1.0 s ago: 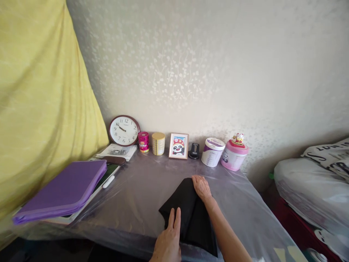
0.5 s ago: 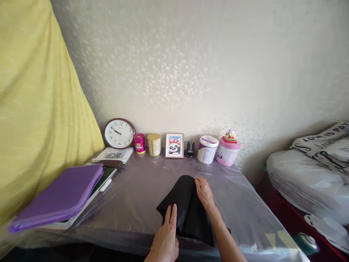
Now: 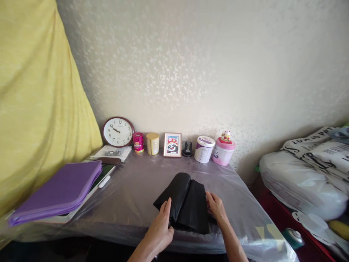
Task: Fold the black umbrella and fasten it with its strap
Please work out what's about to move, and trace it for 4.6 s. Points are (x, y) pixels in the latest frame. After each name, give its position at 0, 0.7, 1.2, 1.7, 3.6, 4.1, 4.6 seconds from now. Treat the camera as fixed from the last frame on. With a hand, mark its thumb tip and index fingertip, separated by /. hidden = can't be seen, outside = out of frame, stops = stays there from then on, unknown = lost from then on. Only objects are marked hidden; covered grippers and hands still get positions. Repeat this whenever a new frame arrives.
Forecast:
black folding umbrella: (182, 202) (181, 202) (177, 201) (177, 201) (184, 194) (176, 200) (178, 198)
left hand: (167, 229)/(169, 197) (167, 232)/(171, 200) (166, 233)/(171, 205) (165, 227)/(167, 206) (159, 222)/(154, 184) (153, 223)/(150, 193) (161, 227)/(161, 196)
right hand: (206, 192)/(204, 198) (193, 178)/(191, 182) (178, 176)/(177, 175) (172, 180)/(170, 181) unknown

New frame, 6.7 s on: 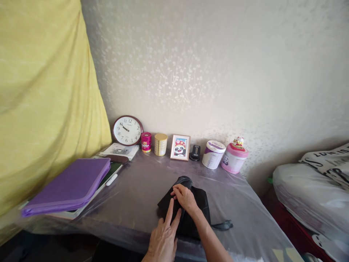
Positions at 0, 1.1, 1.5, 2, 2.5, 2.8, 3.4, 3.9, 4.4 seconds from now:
left hand: (168, 240)/(181, 208) (165, 242)/(177, 206) (166, 237)/(175, 204) (166, 236)/(174, 203) (166, 238)/(173, 203) (167, 240)/(172, 205) (166, 236)/(168, 211) (167, 237)/(180, 208) (162, 233)/(174, 207)
right hand: (175, 188)/(172, 190) (192, 179)/(191, 178) (209, 201)/(206, 204) (203, 199)/(204, 199) (199, 193)/(198, 200) (188, 182)/(187, 187) (176, 183)/(175, 184) (172, 191)/(167, 192) (177, 192)/(172, 190)

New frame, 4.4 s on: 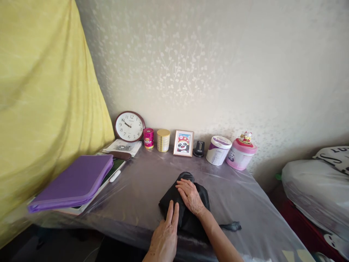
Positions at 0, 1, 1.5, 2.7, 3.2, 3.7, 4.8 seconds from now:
left hand: (166, 231)/(177, 204) (170, 227)/(173, 202) (171, 226)/(173, 202) (170, 228)/(173, 202) (170, 229)/(173, 209) (167, 233)/(170, 207) (164, 232)/(169, 202)
right hand: (180, 190)/(175, 187) (211, 185)/(208, 185) (210, 192)/(208, 196) (196, 176)/(193, 182) (182, 174)/(181, 173) (176, 177)/(175, 179) (183, 173)/(179, 172)

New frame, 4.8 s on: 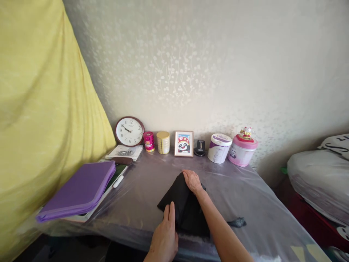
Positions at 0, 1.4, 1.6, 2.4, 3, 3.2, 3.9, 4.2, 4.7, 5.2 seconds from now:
left hand: (169, 234)/(172, 203) (174, 230)/(167, 200) (174, 231)/(169, 203) (175, 236)/(171, 208) (174, 238)/(172, 209) (173, 238)/(172, 211) (171, 239)/(179, 208) (169, 237)/(175, 210) (172, 235)/(174, 212) (172, 232)/(173, 212)
right hand: (184, 173)/(181, 173) (188, 206)/(189, 206) (191, 221)/(187, 213) (199, 194)/(202, 199) (177, 183)/(177, 182) (174, 186)/(175, 185) (173, 194)/(168, 194) (171, 202)/(167, 204) (178, 177)/(175, 182) (211, 185)/(207, 186)

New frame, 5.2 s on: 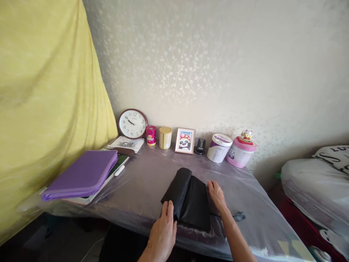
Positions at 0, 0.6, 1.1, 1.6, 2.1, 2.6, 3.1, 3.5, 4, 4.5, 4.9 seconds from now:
right hand: (209, 182)/(205, 183) (204, 192)/(204, 191) (200, 187)/(200, 194) (185, 176)/(188, 182) (177, 178)/(178, 179) (172, 178)/(170, 186) (172, 190)/(167, 191) (177, 178)/(173, 179) (189, 169)/(186, 169) (208, 189)/(205, 189) (206, 192)/(202, 191)

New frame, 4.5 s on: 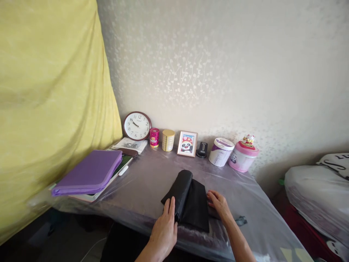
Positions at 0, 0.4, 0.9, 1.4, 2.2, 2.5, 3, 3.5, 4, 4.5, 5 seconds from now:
right hand: (209, 192)/(206, 192) (207, 195)/(203, 194) (204, 192)/(201, 197) (202, 190)/(201, 197) (190, 176)/(191, 183) (183, 176)/(183, 176) (177, 179)/(176, 179) (175, 182)/(171, 185) (180, 191)/(176, 186) (186, 172)/(183, 170) (181, 180)/(177, 178)

